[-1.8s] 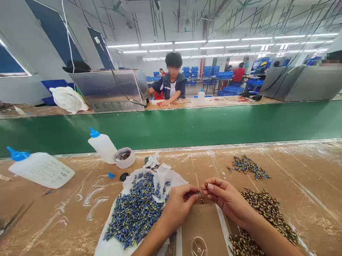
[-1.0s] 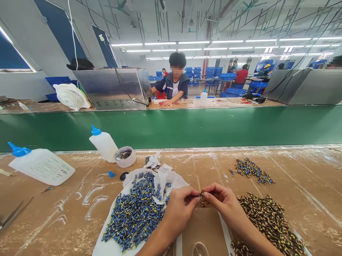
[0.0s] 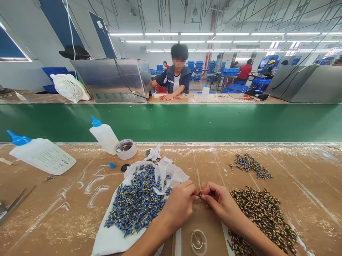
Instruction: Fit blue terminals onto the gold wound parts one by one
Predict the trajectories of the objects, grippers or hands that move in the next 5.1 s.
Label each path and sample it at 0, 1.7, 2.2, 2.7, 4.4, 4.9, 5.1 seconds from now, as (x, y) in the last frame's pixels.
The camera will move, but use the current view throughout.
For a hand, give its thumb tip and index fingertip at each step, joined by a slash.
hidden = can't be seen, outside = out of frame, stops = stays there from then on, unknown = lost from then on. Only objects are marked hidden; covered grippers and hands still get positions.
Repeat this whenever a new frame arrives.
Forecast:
left hand: (194, 197)/(197, 202) (192, 193)/(191, 200) (190, 198)/(188, 204) (192, 197)/(190, 202) stops
right hand: (201, 195)/(204, 200) (197, 191)/(196, 193) unknown

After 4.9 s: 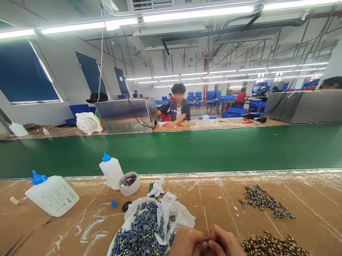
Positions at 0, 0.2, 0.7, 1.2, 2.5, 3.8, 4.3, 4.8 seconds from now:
left hand: (201, 250)/outside (202, 250)/outside (202, 248)/outside (204, 248)/outside (177, 218)/(181, 216) (183, 214)/(184, 218) (203, 231)/(206, 237) (210, 245)/(212, 244)

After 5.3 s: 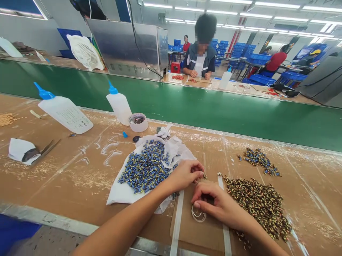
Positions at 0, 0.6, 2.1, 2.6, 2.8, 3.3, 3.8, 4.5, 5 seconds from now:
blue terminal: hidden (203, 176) (206, 179) (205, 179) (205, 180) (201, 171) (200, 169) (205, 170) (205, 173)
gold wound part: (205, 176) (205, 176) (205, 176) (205, 176) (205, 176) (205, 176) (203, 175) (207, 169) (206, 172)
thin wooden glue pick: (196, 209) (198, 210) (208, 175) (208, 175) (214, 180) (197, 207) stops
left hand: (203, 175)/(205, 175) (203, 177)/(205, 176) (206, 183)/(208, 182) (206, 183)/(208, 182) (206, 182)/(207, 182) (200, 172)/(202, 172) (199, 171)/(203, 171) (203, 172)/(206, 174) (200, 172)/(202, 176)
right hand: (196, 204)/(196, 205) (200, 204)/(201, 207) (212, 175)/(211, 175) (213, 175)/(212, 175) (222, 177)/(220, 177) (209, 189)/(205, 187) (205, 175)/(203, 178) (208, 171)/(207, 171) (208, 174)/(207, 177)

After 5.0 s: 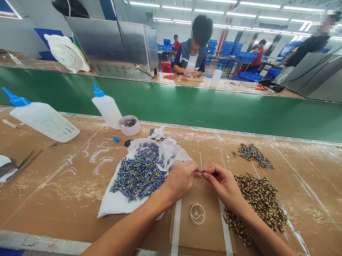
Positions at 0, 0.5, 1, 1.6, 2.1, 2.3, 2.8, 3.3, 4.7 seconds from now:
blue terminal: (201, 174) (201, 177) (202, 170) (200, 170) (201, 173) (202, 175) (218, 157) hidden hidden
gold wound part: (203, 172) (203, 176) (205, 169) (203, 169) (203, 173) (204, 174) (222, 157) hidden hidden
left hand: (197, 173)/(199, 176) (197, 178)/(199, 181) (198, 172)/(199, 177) (199, 173)/(196, 182) (197, 177)/(196, 185) (196, 178)/(197, 185) (187, 163)/(189, 162) (171, 154)/(172, 156) (201, 169)/(201, 171)
right hand: (205, 174)/(204, 177) (204, 178)/(205, 183) (206, 170)/(205, 172) (205, 171)/(202, 173) (204, 174)/(204, 180) (204, 174)/(206, 181) (223, 159)/(221, 162) (260, 144)/(257, 145) (196, 203)/(196, 203)

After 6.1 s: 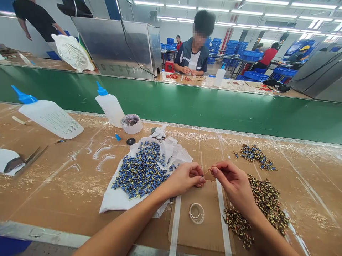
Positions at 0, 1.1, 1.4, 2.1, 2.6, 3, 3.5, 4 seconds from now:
thin wooden glue pick: (207, 172) (209, 180) (194, 213) (193, 208) stops
blue terminal: (204, 181) (203, 181) (202, 180) (199, 177) (196, 171) (199, 167) stops
gold wound part: (217, 173) (217, 173) (217, 173) (211, 170) (210, 157) (207, 159) (203, 162) (202, 165)
left hand: (207, 180)/(205, 179) (205, 181)/(204, 180) (202, 180)/(203, 180) (199, 179)/(199, 177) (198, 172)/(198, 171) (198, 168)/(200, 172) (199, 166)/(201, 170) (195, 166)/(200, 170)
right hand: (214, 170)/(212, 171) (214, 178)/(212, 180) (196, 218)/(193, 219) (214, 170)/(209, 173) (212, 158)/(208, 157) (208, 161)/(206, 160) (204, 165)/(203, 165) (202, 166)/(201, 169)

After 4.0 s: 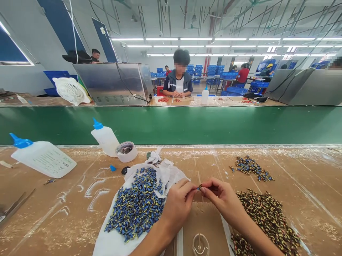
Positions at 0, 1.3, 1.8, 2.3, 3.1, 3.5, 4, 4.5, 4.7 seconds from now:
blue terminal: (198, 188) (198, 190) (196, 192) (195, 194) (194, 192) (192, 193) (195, 189) (229, 164) hidden
gold wound part: (200, 187) (200, 187) (198, 189) (196, 191) (195, 190) (193, 191) (196, 187) (231, 163) hidden
left hand: (195, 189)/(200, 193) (196, 194)/(196, 200) (194, 192)/(193, 204) (193, 200)/(195, 207) (195, 196)/(196, 207) (195, 196)/(194, 208) (197, 189)/(198, 205) (174, 186)/(172, 190) (169, 198)/(170, 194)
right hand: (201, 188)/(201, 192) (201, 188)/(201, 190) (198, 190)/(198, 193) (197, 192)/(199, 201) (196, 190)/(198, 198) (194, 191)/(196, 198) (198, 187)/(196, 194) (231, 164)/(230, 166) (250, 159)/(251, 159)

